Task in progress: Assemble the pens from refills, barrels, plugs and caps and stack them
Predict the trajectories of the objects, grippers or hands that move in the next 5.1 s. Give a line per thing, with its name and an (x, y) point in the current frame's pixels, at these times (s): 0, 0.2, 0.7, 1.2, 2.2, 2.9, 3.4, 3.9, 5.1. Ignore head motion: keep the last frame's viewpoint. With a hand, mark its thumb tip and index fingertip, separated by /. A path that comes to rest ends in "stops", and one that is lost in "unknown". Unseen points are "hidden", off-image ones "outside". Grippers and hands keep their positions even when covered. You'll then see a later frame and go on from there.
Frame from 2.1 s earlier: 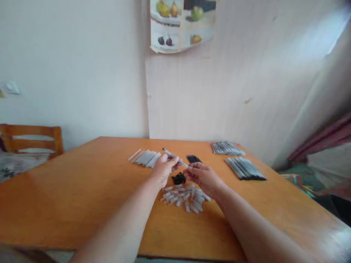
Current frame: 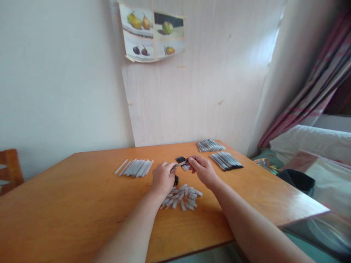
capped translucent pen: (179, 164) (178, 168) (184, 157) (226, 154) (230, 158) hidden hidden hidden hidden
left hand: (176, 169)/(178, 166) (174, 170)/(177, 168) (171, 166)/(169, 155) (169, 164)/(167, 157) (167, 165)/(164, 159) (167, 165)/(164, 159) (155, 160)/(155, 158) (143, 168)/(143, 168) (149, 174)/(147, 175)
right hand: (190, 159)/(187, 163) (187, 167)/(187, 169) (195, 163)/(196, 166) (228, 156)/(227, 158) (230, 165)/(230, 166) (233, 161)/(232, 165) (227, 157)/(227, 164) (221, 159)/(224, 167) (220, 159)/(222, 166)

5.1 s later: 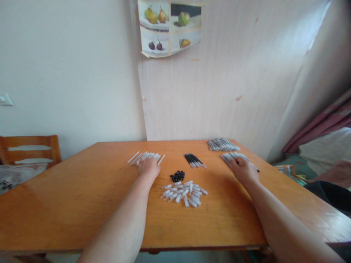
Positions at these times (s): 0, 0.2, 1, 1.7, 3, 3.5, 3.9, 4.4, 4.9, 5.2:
translucent pen barrel: (161, 160) (163, 159) (177, 156) (173, 155) (170, 157) stops
left hand: (157, 166)/(156, 167) (157, 164)/(155, 166) (169, 155)/(168, 155) (175, 154)/(176, 155) (171, 153)/(170, 157) stops
right hand: (231, 159)/(233, 167) (230, 159)/(233, 167) (213, 161)/(211, 163) (181, 160)/(181, 166) unknown

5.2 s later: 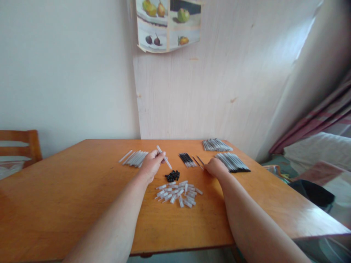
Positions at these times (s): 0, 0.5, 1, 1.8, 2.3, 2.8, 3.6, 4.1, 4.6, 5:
translucent pen barrel: (164, 157) (164, 156) (162, 149) (165, 158) (168, 162) stops
black ink refill: (202, 162) (202, 160) (200, 149) (196, 154) (187, 159) hidden hidden hidden hidden hidden
left hand: (166, 153)/(165, 157) (166, 152)/(165, 156) (166, 151)/(167, 150) (168, 161)/(172, 157) (171, 164)/(176, 162) (176, 166)/(180, 163) (172, 163)/(176, 160) stops
right hand: (208, 167)/(209, 167) (206, 165)/(209, 167) (205, 153)/(205, 155) (204, 152)/(205, 150) (201, 153)/(203, 153) (198, 153)/(201, 156) (199, 182)/(198, 182) (196, 176)/(192, 176) (186, 177)/(178, 175) (186, 177)/(182, 176)

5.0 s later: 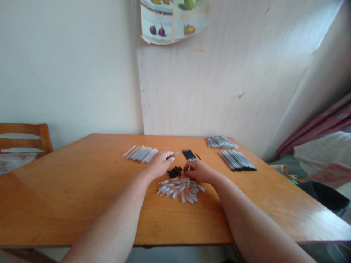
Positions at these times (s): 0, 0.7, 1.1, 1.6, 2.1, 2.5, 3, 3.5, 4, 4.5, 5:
translucent pen barrel: (170, 156) (171, 160) (173, 161) stops
small black end plug: (185, 172) (188, 157) (187, 158) (186, 159) (186, 158) (186, 159) (186, 159) (186, 159) hidden hidden hidden
left hand: (174, 159)/(177, 157) (177, 162)/(181, 160) (178, 163)/(182, 161) (178, 164)/(182, 162) (178, 164)/(182, 164) (179, 165)/(183, 164) (179, 164)/(183, 164) stops
right hand: (188, 173)/(184, 172) (189, 159)/(188, 158) (188, 159)/(190, 158) (187, 159)/(189, 158) (187, 160)/(189, 158) (187, 160)/(189, 159) (187, 160)/(188, 159) (187, 161)/(189, 161) (187, 160)/(190, 163) (189, 154)/(190, 165) (187, 158)/(190, 165)

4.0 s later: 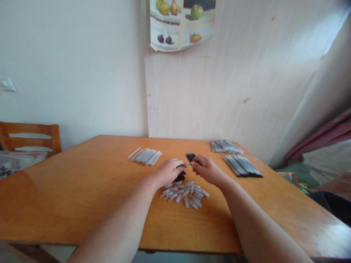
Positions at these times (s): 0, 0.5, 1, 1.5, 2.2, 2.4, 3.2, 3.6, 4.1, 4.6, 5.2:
right hand: (192, 164)/(194, 167) (193, 158)/(194, 170) (192, 162)/(195, 169) (192, 164)/(194, 167) (193, 162)/(195, 168) (192, 162)/(195, 169) (194, 160)/(197, 167) (195, 158)/(198, 166) (195, 158)/(198, 166) (200, 175)/(204, 177) (209, 191)/(208, 189)

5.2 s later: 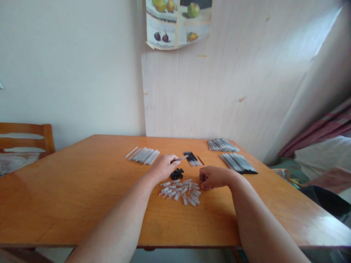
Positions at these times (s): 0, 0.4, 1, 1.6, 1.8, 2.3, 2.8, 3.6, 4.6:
translucent pen barrel: (175, 161) (175, 154) (169, 150) (172, 152) (173, 153) (175, 153) (175, 153) (175, 150) (182, 159)
small black end plug: (187, 156) (183, 146) (162, 137) (163, 140) (165, 141) (165, 142) (164, 142) (166, 138) hidden
translucent pen cap: (202, 186) (199, 173) (189, 164) (184, 168) (184, 168) (184, 164) (184, 162) (182, 160) hidden
left hand: (180, 163)/(180, 164) (177, 158)/(177, 158) (173, 149)/(171, 150) (176, 150)/(173, 152) (177, 151)/(174, 153) (178, 152)/(175, 153) (178, 151)/(176, 154) (178, 151)/(176, 150) (178, 161)/(182, 158)
right hand: (207, 189)/(205, 186) (202, 176)/(202, 175) (187, 168)/(187, 165) (182, 169)/(184, 171) (182, 168)/(185, 170) (184, 165)/(185, 167) (185, 164)/(186, 166) (184, 162)/(185, 164) (191, 161)/(193, 165)

